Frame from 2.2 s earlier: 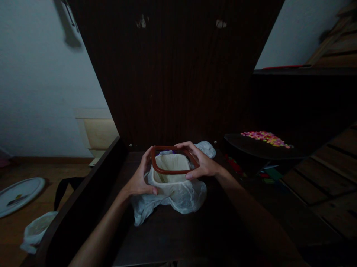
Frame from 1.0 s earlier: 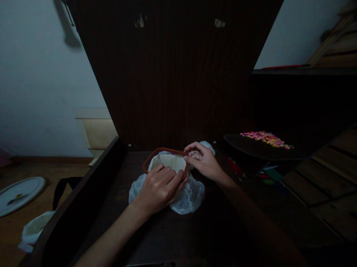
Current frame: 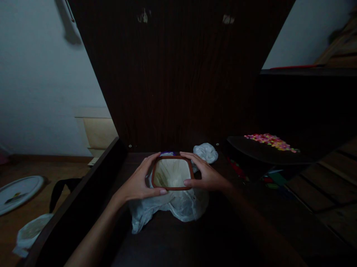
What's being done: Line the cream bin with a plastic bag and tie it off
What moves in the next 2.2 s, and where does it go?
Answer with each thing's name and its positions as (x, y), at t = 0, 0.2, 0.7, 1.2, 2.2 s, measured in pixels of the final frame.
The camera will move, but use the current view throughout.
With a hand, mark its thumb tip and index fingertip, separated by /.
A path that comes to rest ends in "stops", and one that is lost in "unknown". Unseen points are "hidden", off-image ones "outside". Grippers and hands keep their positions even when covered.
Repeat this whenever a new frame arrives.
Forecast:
left hand: (166, 192)/(163, 155) (166, 192)/(162, 154) (165, 192)/(162, 156) (165, 193)/(161, 156) (159, 186)/(160, 158)
right hand: (182, 185)/(179, 155) (182, 194)/(177, 156) (182, 193)/(176, 154) (181, 194)/(176, 155) (183, 196)/(178, 155)

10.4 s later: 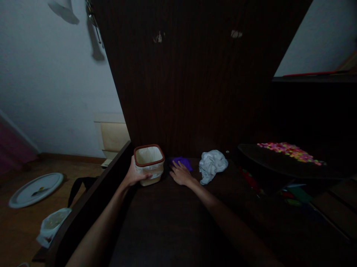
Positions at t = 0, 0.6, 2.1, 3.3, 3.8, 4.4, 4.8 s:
brown bin rim ring: (149, 155) (150, 149) stops
cream plastic bin: (150, 165) (151, 158) stops
white plastic liner bag: (150, 170) (152, 163) stops
left hand: (152, 174)/(141, 154) (151, 166)/(146, 150) (177, 203)/(179, 185) (174, 207)/(179, 188) (174, 207)/(179, 187) unknown
right hand: (170, 172)/(169, 166) (172, 173)/(176, 164) (185, 203)/(182, 187) (188, 205)/(184, 188) (188, 204)/(184, 188) unknown

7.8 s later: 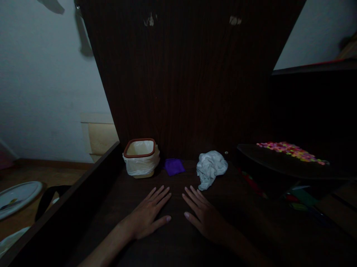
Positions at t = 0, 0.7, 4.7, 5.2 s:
brown bin rim ring: (139, 148) (139, 148) (226, 172) (241, 203)
right hand: (185, 214)/(180, 195) (171, 196)/(166, 187) (249, 198)/(244, 198) (265, 232)/(259, 230)

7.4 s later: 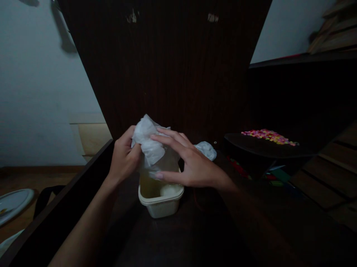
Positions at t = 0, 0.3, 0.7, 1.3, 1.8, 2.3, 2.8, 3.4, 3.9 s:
white plastic liner bag: (152, 145) (165, 140) (160, 140) (166, 144) (140, 151) (137, 158) (139, 157) stops
left hand: (145, 141)/(149, 140) (163, 143)/(160, 133) (158, 142)/(158, 141) (164, 149)/(170, 144) (136, 154)/(140, 153) (138, 161)/(141, 156) (138, 158)/(138, 156) (139, 160)/(138, 157) (144, 160)/(142, 157)
right hand: (158, 175)/(148, 140) (166, 146)/(163, 133) (176, 138)/(166, 127) (168, 134)/(167, 130) (185, 128)/(182, 123) (193, 126)/(191, 122) (193, 125)/(190, 126) (203, 125)/(201, 125) (202, 140)/(201, 140)

